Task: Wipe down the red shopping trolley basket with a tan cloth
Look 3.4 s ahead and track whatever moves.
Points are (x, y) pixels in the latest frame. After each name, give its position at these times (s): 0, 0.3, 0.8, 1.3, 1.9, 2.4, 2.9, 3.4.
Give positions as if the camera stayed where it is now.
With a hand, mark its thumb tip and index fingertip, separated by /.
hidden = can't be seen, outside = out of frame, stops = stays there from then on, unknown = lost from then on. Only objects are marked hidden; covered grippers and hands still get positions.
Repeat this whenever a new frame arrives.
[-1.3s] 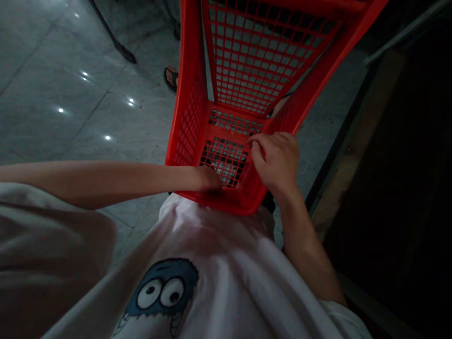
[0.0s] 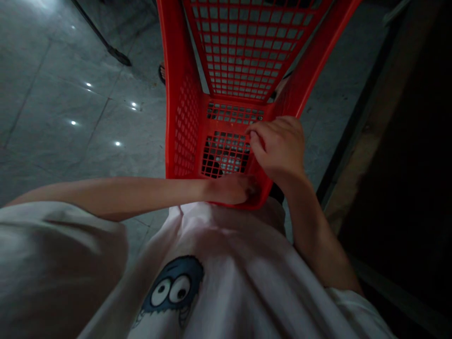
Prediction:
red plastic shopping trolley: (237, 94) (237, 98) (236, 99) (236, 97) (237, 88) (236, 75) (230, 70) (227, 76)
tan cloth: (251, 190) (205, 188) (227, 194) (245, 194) (207, 158) (186, 169) (185, 114) hidden
left hand: (246, 189)/(250, 198) (204, 186)/(205, 191) (226, 195)/(234, 200) (241, 195)/(250, 206) (200, 156)/(204, 150) (170, 141)/(164, 99) (178, 130)/(175, 94) (176, 128)/(175, 95)
right hand: (251, 131)/(245, 137) (249, 133)/(244, 138) (248, 132)/(244, 138) (247, 136)/(244, 141) (215, 161)/(219, 144) (179, 170)/(181, 162) (186, 116)/(185, 109) unknown

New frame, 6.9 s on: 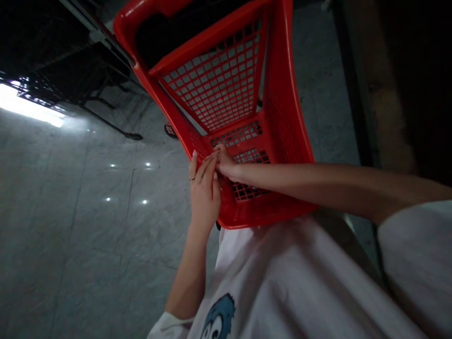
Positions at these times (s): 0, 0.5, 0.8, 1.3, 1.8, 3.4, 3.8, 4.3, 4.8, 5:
red plastic shopping trolley: (230, 113) (231, 122) (232, 131) (228, 134) (222, 135) (234, 128) (229, 131) (234, 132) (235, 130) (238, 121)
tan cloth: hidden (234, 206) (233, 209) (262, 211) (247, 202) (273, 200) (257, 203) (289, 209) (299, 199) (289, 181)
left hand: (214, 175)/(220, 156) (215, 183)/(218, 162) (216, 184)/(218, 163) (225, 187)/(230, 166) (230, 182)/(231, 157) (268, 222)/(258, 221) (267, 219)/(252, 219) (266, 219)/(254, 220) (271, 223)/(258, 208) (291, 205)/(274, 183)

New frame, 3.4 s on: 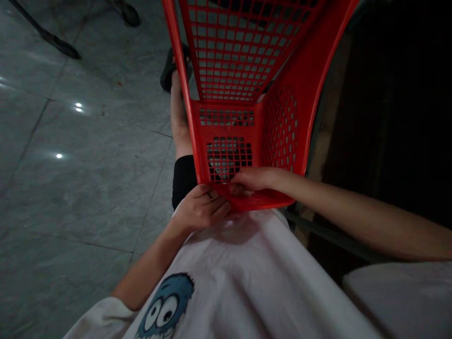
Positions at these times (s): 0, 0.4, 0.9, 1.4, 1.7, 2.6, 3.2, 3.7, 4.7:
red plastic shopping trolley: (237, 102) (231, 102) (238, 104) (243, 102) (245, 95) (244, 105) (245, 105) (237, 105) (239, 110)
tan cloth: (239, 189) (224, 189) (257, 199) (263, 193) (267, 175) hidden hidden hidden hidden
left hand: (235, 208)/(226, 206) (236, 205)/(222, 202) (236, 205)/(223, 204) (240, 209)/(231, 193) (259, 196)/(251, 174) (281, 88)/(278, 82) (322, 49)/(340, 18) (319, 42)/(333, 10) (284, 93)/(297, 67)
right hand: (236, 188)/(236, 195) (226, 188)/(224, 192) (261, 200)/(245, 207) (265, 192)/(261, 198) (272, 180)/(261, 169) (310, 114)/(314, 92) (323, 82)/(343, 43) (328, 35)/outside (356, 29)/outside

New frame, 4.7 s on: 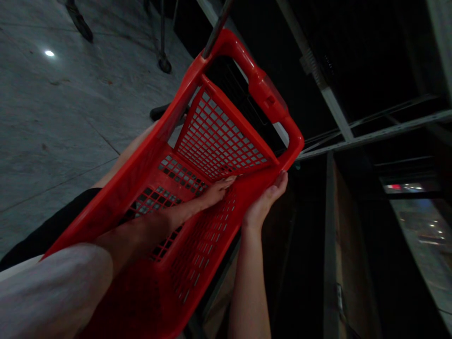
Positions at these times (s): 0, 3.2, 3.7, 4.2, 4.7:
tan cloth: hidden (197, 177) (198, 191) (180, 169) hidden
left hand: (232, 190)/(245, 179) (189, 181)/(199, 179) (192, 197)/(206, 194) (175, 174)/(187, 165) unknown
right hand: (275, 189)/(286, 172) (229, 166)/(225, 159) (242, 157)/(234, 152) stops

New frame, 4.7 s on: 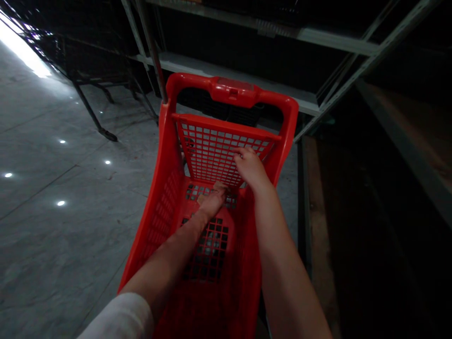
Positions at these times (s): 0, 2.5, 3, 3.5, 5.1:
red plastic shopping trolley: (213, 202) (216, 192) (216, 194) (208, 220) (203, 204)
tan cloth: hidden (221, 222) (213, 204) (201, 178) (253, 118)
right hand: (237, 154)/(231, 151) (240, 153)/(234, 152) (237, 157)/(233, 155) (199, 156)/(185, 166) (232, 126)/(227, 121)

